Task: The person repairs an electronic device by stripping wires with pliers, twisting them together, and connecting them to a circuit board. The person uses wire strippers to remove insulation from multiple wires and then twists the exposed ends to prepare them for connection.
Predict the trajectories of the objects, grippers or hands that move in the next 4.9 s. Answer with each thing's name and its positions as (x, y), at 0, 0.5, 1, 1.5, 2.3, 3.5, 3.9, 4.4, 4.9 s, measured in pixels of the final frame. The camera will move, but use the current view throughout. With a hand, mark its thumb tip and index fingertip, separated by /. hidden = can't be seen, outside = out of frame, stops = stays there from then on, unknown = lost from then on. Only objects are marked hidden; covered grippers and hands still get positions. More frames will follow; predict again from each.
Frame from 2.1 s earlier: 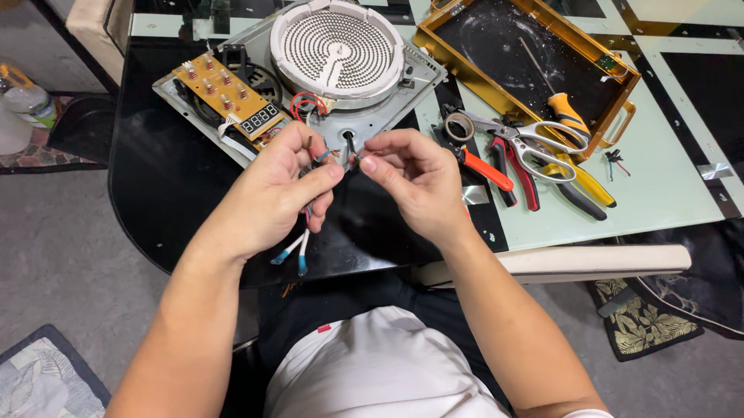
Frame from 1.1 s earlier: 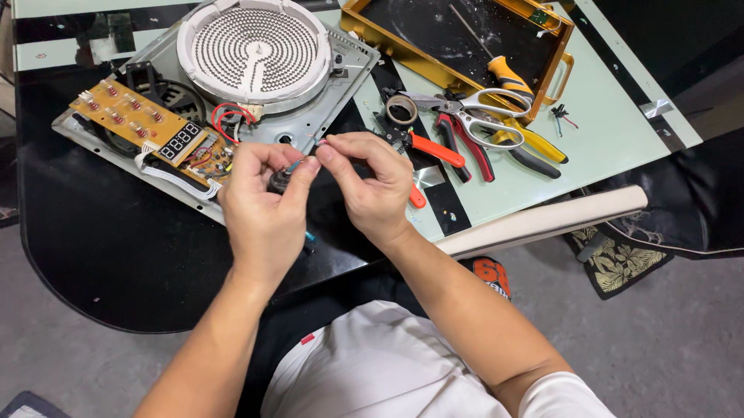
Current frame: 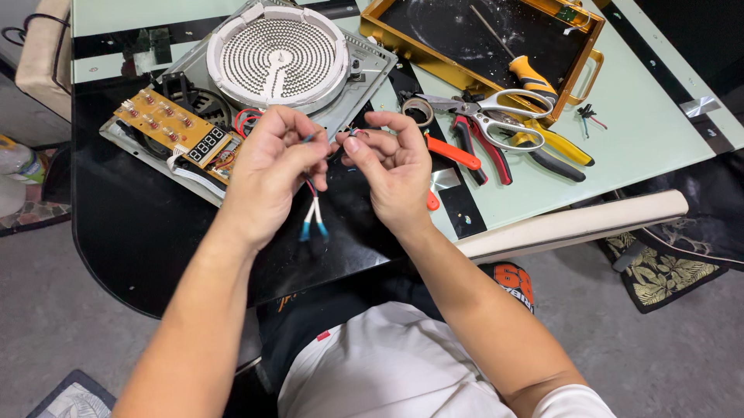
wire bundle with blue connectors: (309, 183) (277, 152) (278, 154) (285, 153) (283, 153) (254, 166) (264, 128) (276, 130) (274, 116)
black power cord with stripped ends: (339, 142) (325, 154) (316, 149) (295, 147) (266, 164) stops
left hand: (318, 144)/(311, 135) (311, 107)/(314, 108) (321, 124)/(321, 117) (315, 122)/(315, 112) (311, 122)/(309, 110) (299, 131)/(302, 131) (299, 129)/(300, 118) (306, 140)/(304, 126) (302, 112)/(294, 102)
right hand: (355, 144)/(369, 121) (352, 150)/(360, 131) (353, 150)/(357, 130) (335, 148)/(347, 120) (328, 147)/(336, 119) (312, 122)/(312, 112) (335, 117)/(325, 102) (315, 137)/(312, 126) (307, 132)/(294, 122)

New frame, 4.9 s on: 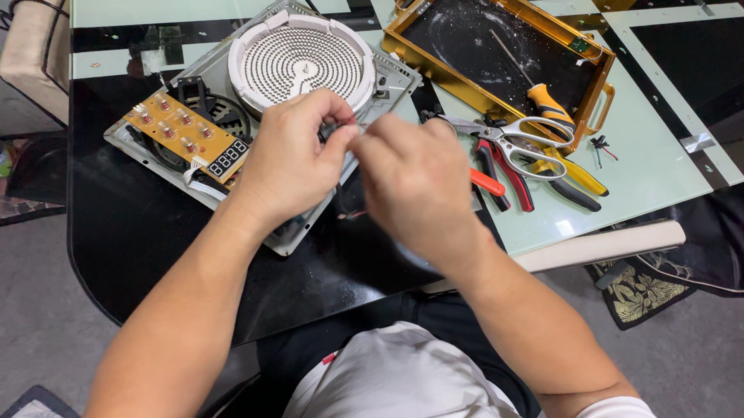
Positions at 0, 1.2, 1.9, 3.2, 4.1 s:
wire bundle with blue connectors: (329, 134) (320, 177) (258, 192) (323, 163) (340, 186)
black power cord with stripped ends: (339, 207) (339, 207) (346, 198) (366, 180) (368, 185)
left hand: (356, 130)/(347, 120) (354, 118)/(361, 115) (323, 170)/(328, 168) (342, 176)/(346, 167) (354, 188)/(356, 178)
right hand: (364, 153)/(357, 143) (363, 134)/(370, 121) (345, 218)/(384, 192) (365, 193)/(385, 184) (359, 194)/(377, 183)

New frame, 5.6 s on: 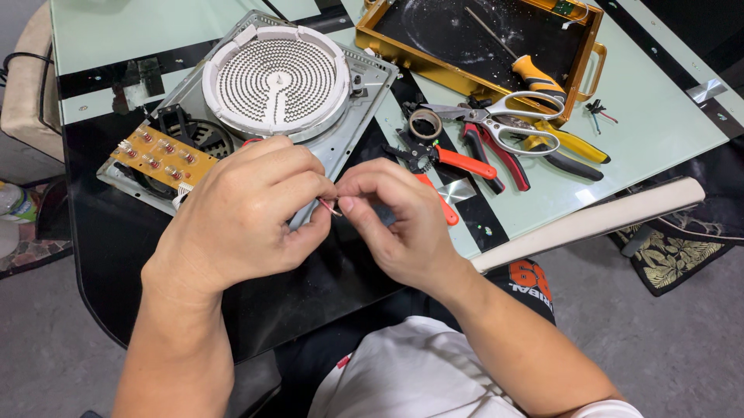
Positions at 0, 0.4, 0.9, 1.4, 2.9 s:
wire bundle with blue connectors: (320, 203) (318, 198) (322, 198) (309, 206) (320, 226)
black power cord with stripped ends: (336, 209) (340, 205) (342, 207) (341, 200) (348, 191)
left hand: (326, 208)/(319, 197) (327, 205)/(325, 195) (324, 206)/(329, 196) (329, 214)/(334, 190) (347, 219)/(347, 208)
right hand: (344, 201)/(344, 196) (351, 197)/(345, 189) (352, 195)/(350, 180) (352, 192)/(345, 178) (356, 209)/(361, 198)

